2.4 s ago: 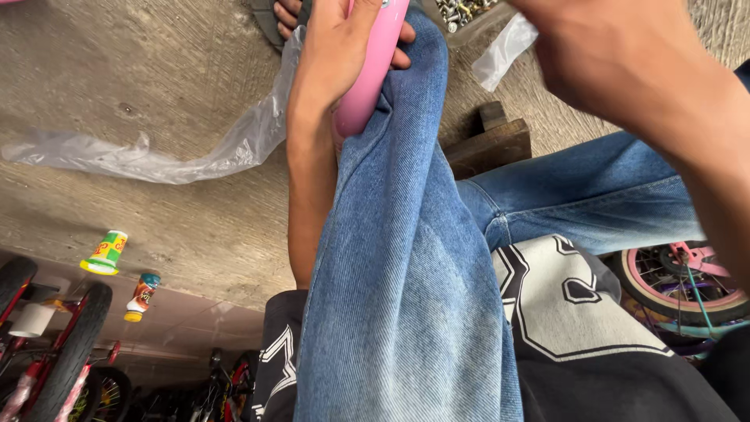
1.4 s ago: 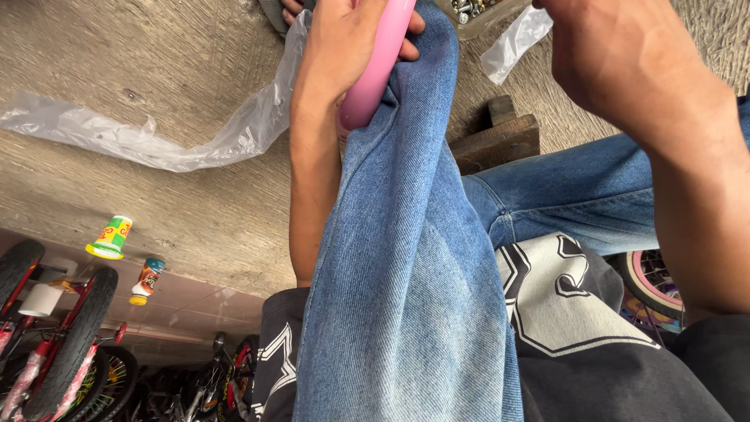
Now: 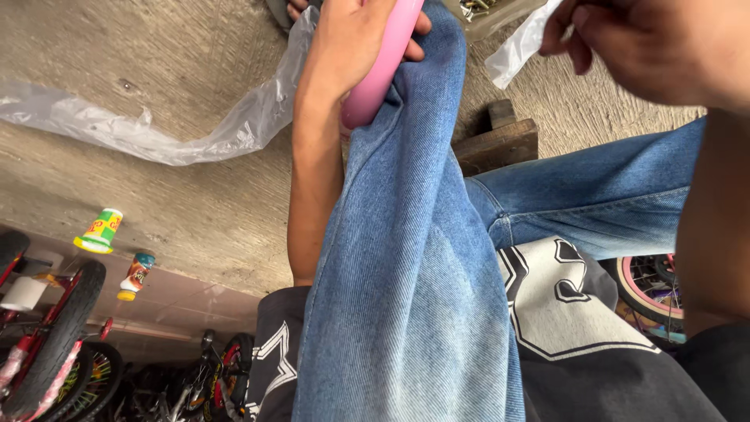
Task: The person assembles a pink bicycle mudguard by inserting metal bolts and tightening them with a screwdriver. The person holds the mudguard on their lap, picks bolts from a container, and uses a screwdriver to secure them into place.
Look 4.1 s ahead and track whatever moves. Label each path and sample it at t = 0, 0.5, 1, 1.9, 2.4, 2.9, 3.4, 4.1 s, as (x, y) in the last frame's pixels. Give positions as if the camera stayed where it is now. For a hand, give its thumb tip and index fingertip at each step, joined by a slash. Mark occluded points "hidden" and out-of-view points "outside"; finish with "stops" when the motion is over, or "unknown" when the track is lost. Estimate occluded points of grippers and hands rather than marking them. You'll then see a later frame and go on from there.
left hand: outside outside outside outside outside/(412, 1) outside/(412, 1) outside/(411, 2) outside/(403, 11)
right hand: (574, 5)/(560, 22) outside/(558, 23) (565, 10)/(563, 18) (576, 5)/(563, 21) (578, 7)/(579, 19) (571, 10)/(574, 21) (556, 13)/(562, 21) (552, 22)/(563, 27)

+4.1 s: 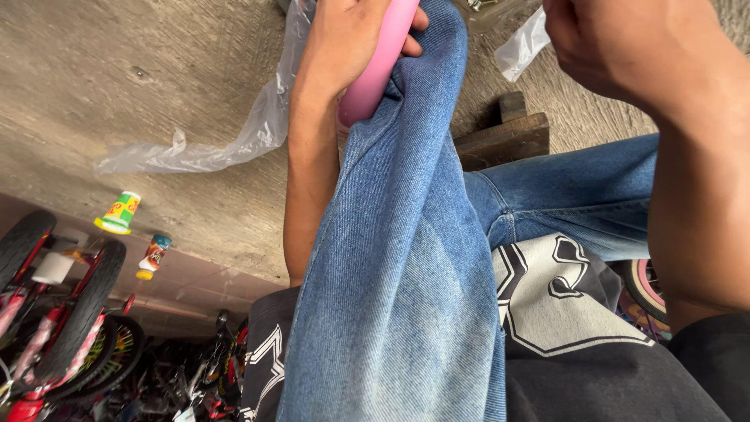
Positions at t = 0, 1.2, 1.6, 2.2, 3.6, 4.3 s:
light pink bicycle mudguard: (380, 59) (380, 52) (393, 26) (398, 16) stops
clear plastic container of bolts: (487, 5) (487, 5) (487, 5) (487, 5) outside outside

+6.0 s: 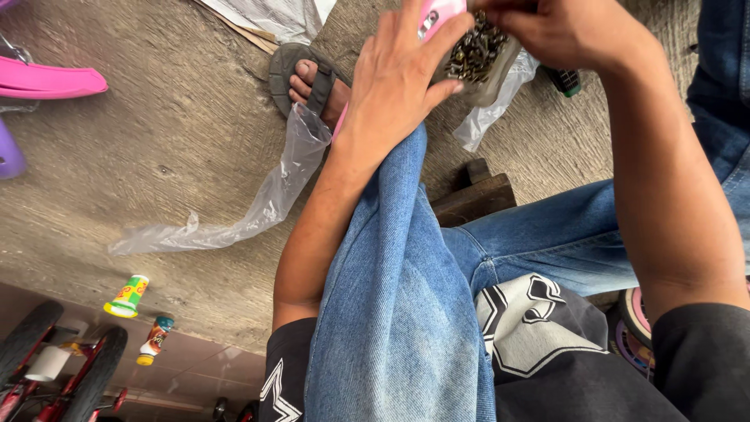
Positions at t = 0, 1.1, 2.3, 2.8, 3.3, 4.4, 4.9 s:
light pink bicycle mudguard: (381, 82) (382, 99) (361, 114) (367, 111) (371, 108) (378, 108) (380, 109)
clear plastic container of bolts: (478, 53) (473, 65) (487, 49) (495, 49) stops
left hand: (458, 88)/(466, 17) (451, 99)/(471, 38) (470, 86)/(463, 22) (488, 76)/(470, 12) (496, 72)/(477, 3) (496, 75)/outside (498, 76)/outside
right hand: (488, 19)/(474, 15) (524, 66)/(490, 45) (535, 49)/(531, 40) (565, 50)/(550, 36) (544, 28)/(540, 27) unknown

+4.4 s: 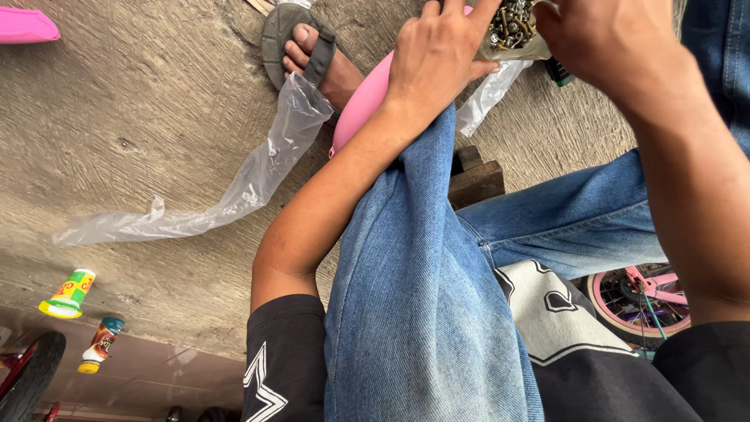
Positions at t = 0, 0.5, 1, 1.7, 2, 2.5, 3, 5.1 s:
light pink bicycle mudguard: (373, 89) (374, 90) (374, 87) (367, 97) (345, 112) (370, 114) (358, 122) (363, 96)
metal bolt: hidden hidden hidden (519, 57) (468, 49) (405, 79) (418, 89) (400, 70)
left hand: (492, 62)/outside (494, 63)/outside (492, 59)/outside (424, 89)/(399, 6) (371, 76)/(372, 29) (399, 113)/(403, 49) (405, 114)/(410, 42) (387, 80)/(391, 58)

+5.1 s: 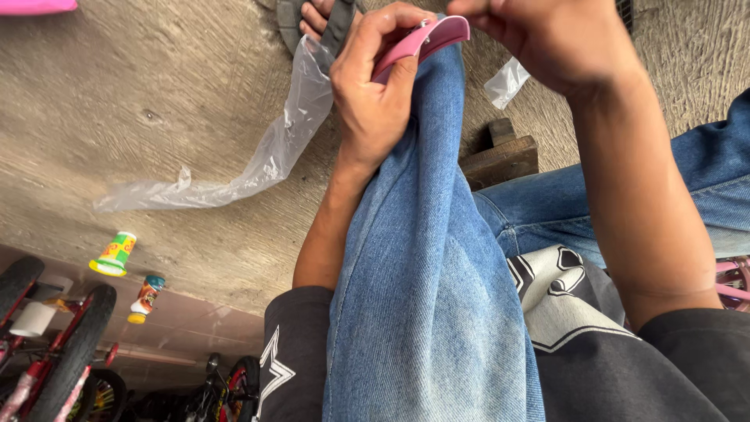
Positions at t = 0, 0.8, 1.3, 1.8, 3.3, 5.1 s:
light pink bicycle mudguard: (384, 63) (342, 56) (347, 92) (385, 118) (346, 150) (335, 68)
metal bolt: (427, 33) (443, 42) (454, 48) (446, 68) (471, 93) (525, 25)
left hand: (412, 45)/(416, 19) (418, 45)/(427, 32) (431, 63)/(440, 45) (438, 71)/(413, 19) (458, 93)/(445, 64) (524, 5)/outside
right hand: outside/(473, 0) (486, 39)/(477, 46) (470, 46)/(459, 27) (473, 77)/(455, 62) (473, 93)/(480, 90) unknown

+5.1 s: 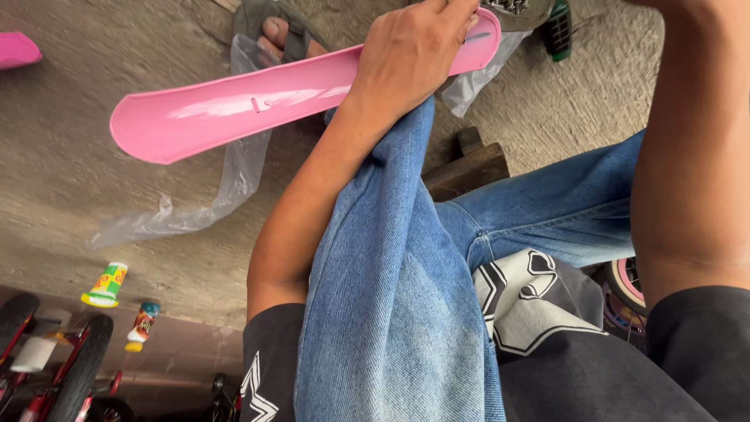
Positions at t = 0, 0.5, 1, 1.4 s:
light pink bicycle mudguard: (299, 93) (303, 91) (298, 139) (303, 141)
metal bolt: (477, 38) (477, 31) (460, 62) (453, 60)
left hand: (473, 19)/outside (474, 14)/(466, 2) (455, 46)/(437, 42) (444, 41)/(430, 42)

